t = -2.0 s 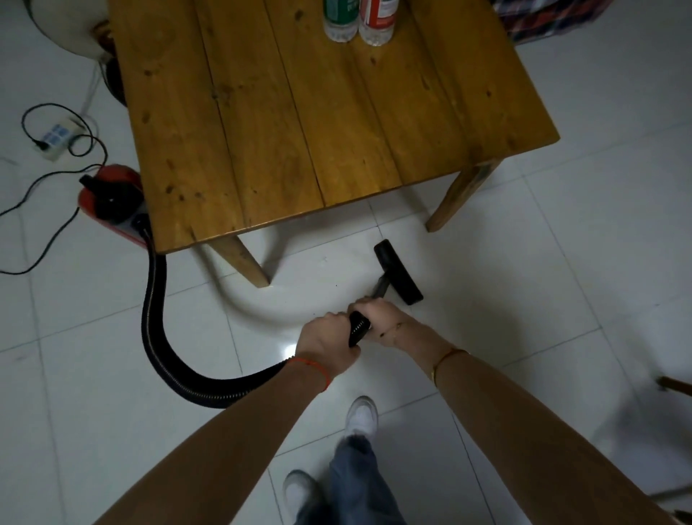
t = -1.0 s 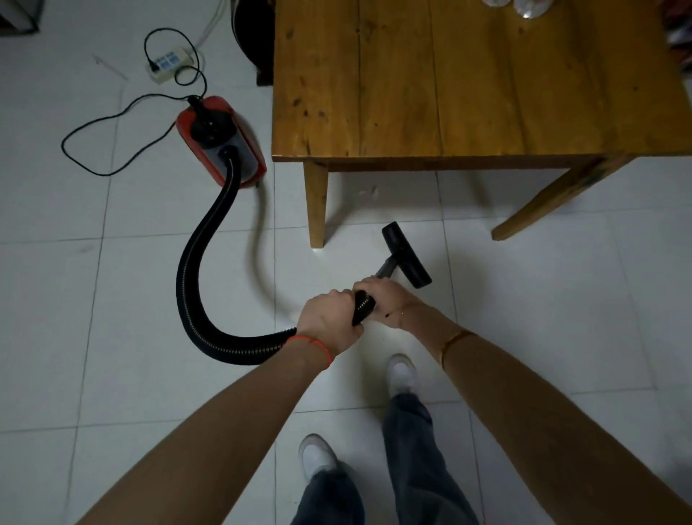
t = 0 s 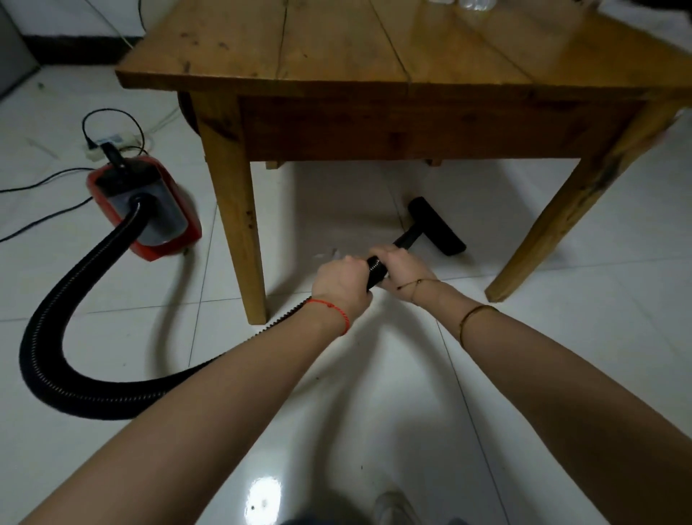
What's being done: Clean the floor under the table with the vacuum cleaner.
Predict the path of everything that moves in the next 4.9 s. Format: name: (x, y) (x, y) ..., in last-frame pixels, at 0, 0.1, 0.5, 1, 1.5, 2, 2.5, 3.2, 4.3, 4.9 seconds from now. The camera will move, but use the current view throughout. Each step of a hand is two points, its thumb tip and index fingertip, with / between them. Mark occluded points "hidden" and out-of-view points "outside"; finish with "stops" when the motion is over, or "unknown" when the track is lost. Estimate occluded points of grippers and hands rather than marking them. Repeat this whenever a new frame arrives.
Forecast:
black vacuum hose with floor nozzle: (374, 271) (360, 282) (307, 312) (365, 282) (378, 253) (311, 255) (252, 307) (329, 271) (344, 280) (225, 370)
left hand: (363, 280)/(359, 263) (349, 292)/(346, 277) (287, 322)/(286, 310) (357, 295)/(349, 277) (370, 264)/(361, 253) (307, 268)/(295, 259) (243, 328)/(228, 318) (319, 288)/(311, 278) (330, 293)/(324, 282) (200, 399)/(188, 380)
right hand: (378, 278)/(374, 265) (365, 289)/(361, 273) (311, 319)/(310, 288) (372, 283)/(371, 270) (390, 249)/(382, 236) (325, 255)/(313, 242) (268, 299)/(252, 286) (332, 271)/(329, 259) (351, 279)/(346, 263) (240, 362)/(240, 340)

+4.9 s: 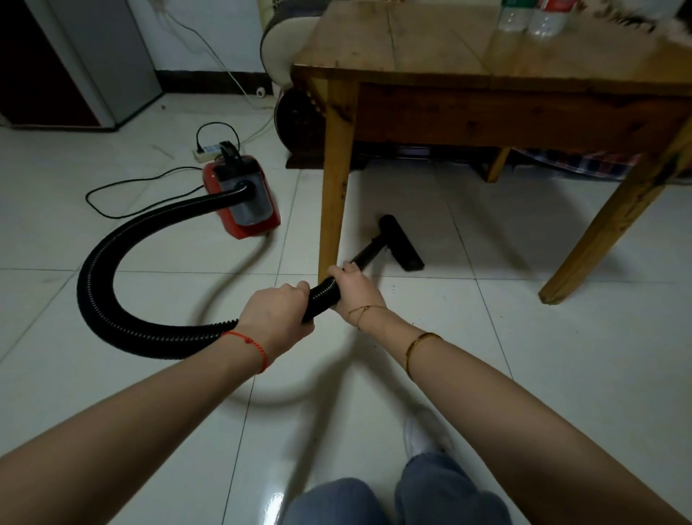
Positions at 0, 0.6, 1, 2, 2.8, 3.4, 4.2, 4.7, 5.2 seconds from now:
black vacuum hose with floor nozzle: (322, 296) (372, 279) (446, 265) (350, 259) (361, 246) (413, 231) (325, 263) (362, 248) (429, 226)
left hand: (310, 305)/(301, 291) (361, 285)/(356, 272) (430, 268)/(429, 260) (340, 265)/(333, 255) (353, 254)/(346, 246) (403, 235)/(400, 228) (317, 266)/(310, 258) (354, 251)/(348, 243) (418, 229)/(415, 221)
right hand: (329, 298)/(330, 281) (382, 281)/(380, 263) (450, 269)/(452, 257) (361, 263)/(356, 249) (367, 251)/(361, 238) (410, 238)/(411, 227) (330, 265)/(325, 253) (366, 249)/(364, 243) (428, 232)/(427, 224)

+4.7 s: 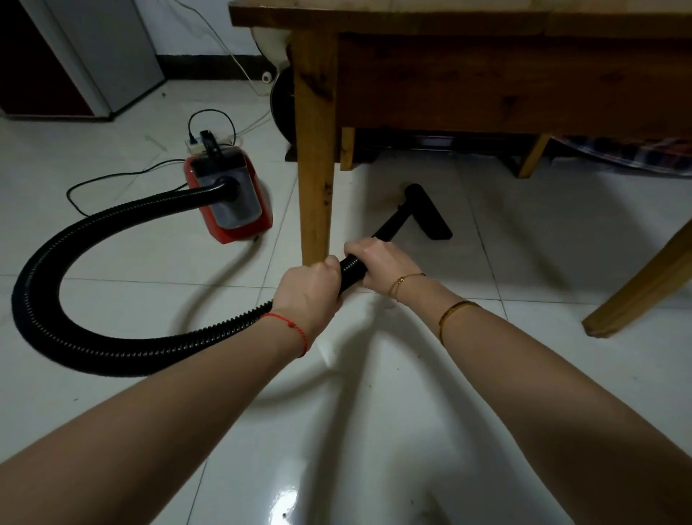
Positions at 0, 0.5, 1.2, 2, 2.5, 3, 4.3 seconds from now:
black vacuum hose with floor nozzle: (350, 271) (444, 239) (385, 277) (390, 323) (492, 310) (446, 314) (452, 282)
left hand: (337, 277)/(330, 267) (429, 244)/(425, 233) (371, 281)/(366, 269) (369, 331)/(368, 312) (472, 313)/(473, 297) (429, 317)/(428, 301) (432, 283)/(434, 271)
right hand: (357, 270)/(356, 262) (442, 246)/(442, 235) (388, 280)/(388, 267) (392, 322)/(395, 304) (490, 313)/(492, 298) (448, 313)/(450, 300) (454, 286)/(454, 273)

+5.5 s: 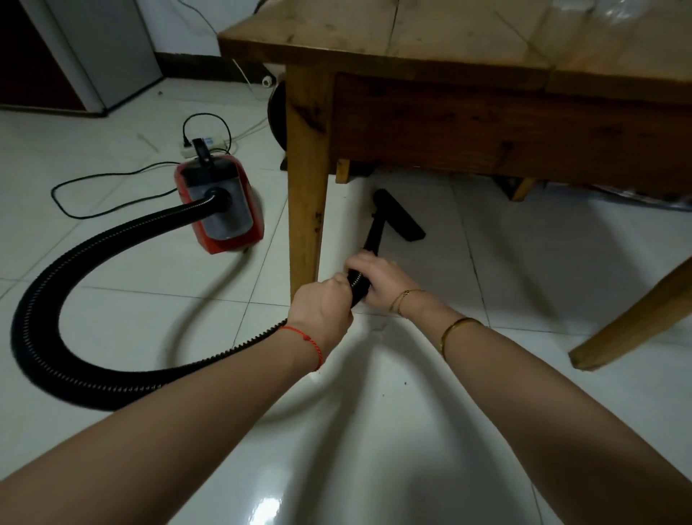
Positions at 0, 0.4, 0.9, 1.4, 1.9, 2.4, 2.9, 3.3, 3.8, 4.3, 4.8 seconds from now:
black vacuum hose with floor nozzle: (357, 286) (327, 360) (332, 399) (292, 478) outside (544, 417) (262, 401) outside outside (496, 343) (470, 307)
left hand: (343, 292)/(338, 281) (308, 376)/(304, 359) (310, 419)/(302, 397) (235, 521)/(228, 476) outside/(203, 502) (549, 406)/(503, 357) (166, 368)/(200, 318) unknown
right hand: (364, 288)/(350, 279) (328, 361)/(319, 349) (335, 390)/(328, 380) (309, 469)/(295, 443) (328, 521)/(321, 478) (521, 447)/(504, 416) (303, 413)/(296, 394) outside (106, 401)/(116, 373) (478, 375)/(473, 358) (461, 343)/(457, 325)

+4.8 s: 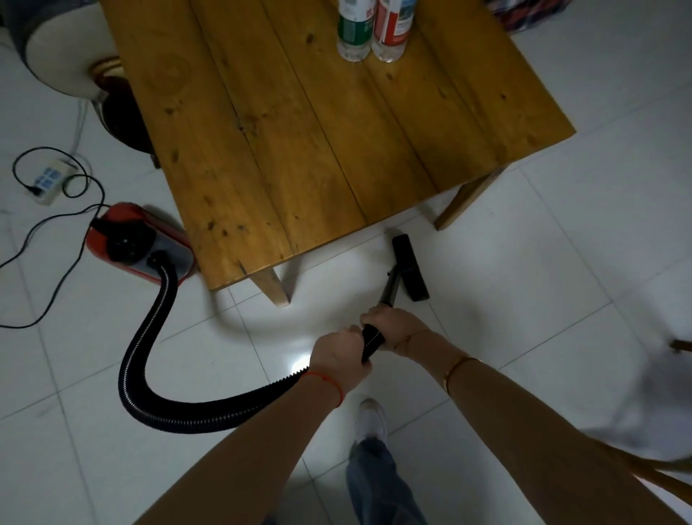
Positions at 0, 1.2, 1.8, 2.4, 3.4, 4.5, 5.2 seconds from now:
black vacuum hose with floor nozzle: (371, 340) (206, 427) (352, 331) (306, 350) (11, 416) (84, 261) (15, 281)
red canister vacuum cleaner body: (140, 244) (140, 244) (140, 244) (140, 244) (94, 250) (55, 224) outside
left hand: (364, 352)/(357, 335) (171, 452)/(173, 429) (336, 339)/(331, 327) (286, 363)/(283, 347) outside (43, 264)/(44, 262) outside
right hand: (373, 340)/(369, 328) (222, 418)/(227, 404) (356, 332)/(357, 321) (313, 355)/(314, 344) (52, 421)/(48, 402) (114, 263)/(111, 268) (53, 276)/(35, 286)

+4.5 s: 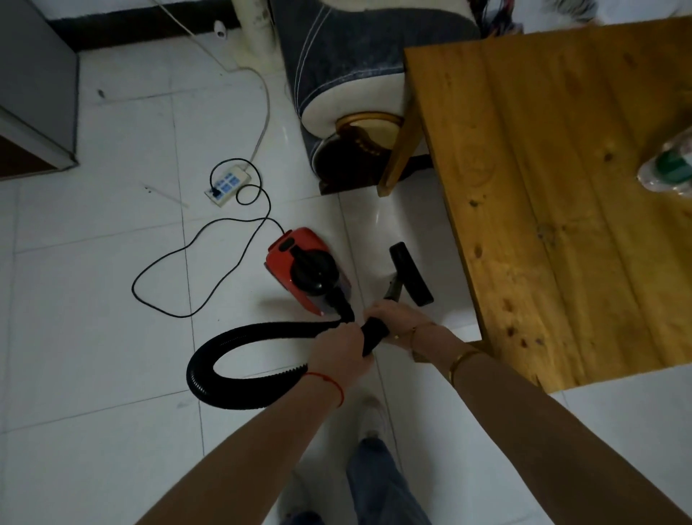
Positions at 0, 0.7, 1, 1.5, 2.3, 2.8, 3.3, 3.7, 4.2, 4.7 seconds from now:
black vacuum hose with floor nozzle: (372, 333) (326, 344) (323, 333) (333, 250) (304, 242) (345, 234) (311, 284) (311, 317) (382, 293) (375, 295)
red canister vacuum cleaner body: (308, 271) (288, 270) (288, 270) (294, 223) (289, 207) (297, 214) (280, 239) (281, 257) (312, 244) (312, 244)
left hand: (367, 343)/(357, 336) (315, 353)/(305, 347) (314, 342)/(303, 335) (331, 251)/(315, 250) (298, 242)/(284, 241) (339, 232)/(326, 230) (296, 283)/(289, 281) (297, 320)/(294, 311) (371, 291)/(365, 284) (366, 288)/(362, 280)
right hand: (378, 333)/(372, 335) (329, 334)/(324, 346) (329, 327)/(321, 333) (339, 253)/(332, 251) (309, 249)/(307, 246) (350, 237)/(345, 236) (316, 288)/(305, 288) (317, 324)/(313, 309) (379, 306)/(378, 290) (371, 305)/(369, 290)

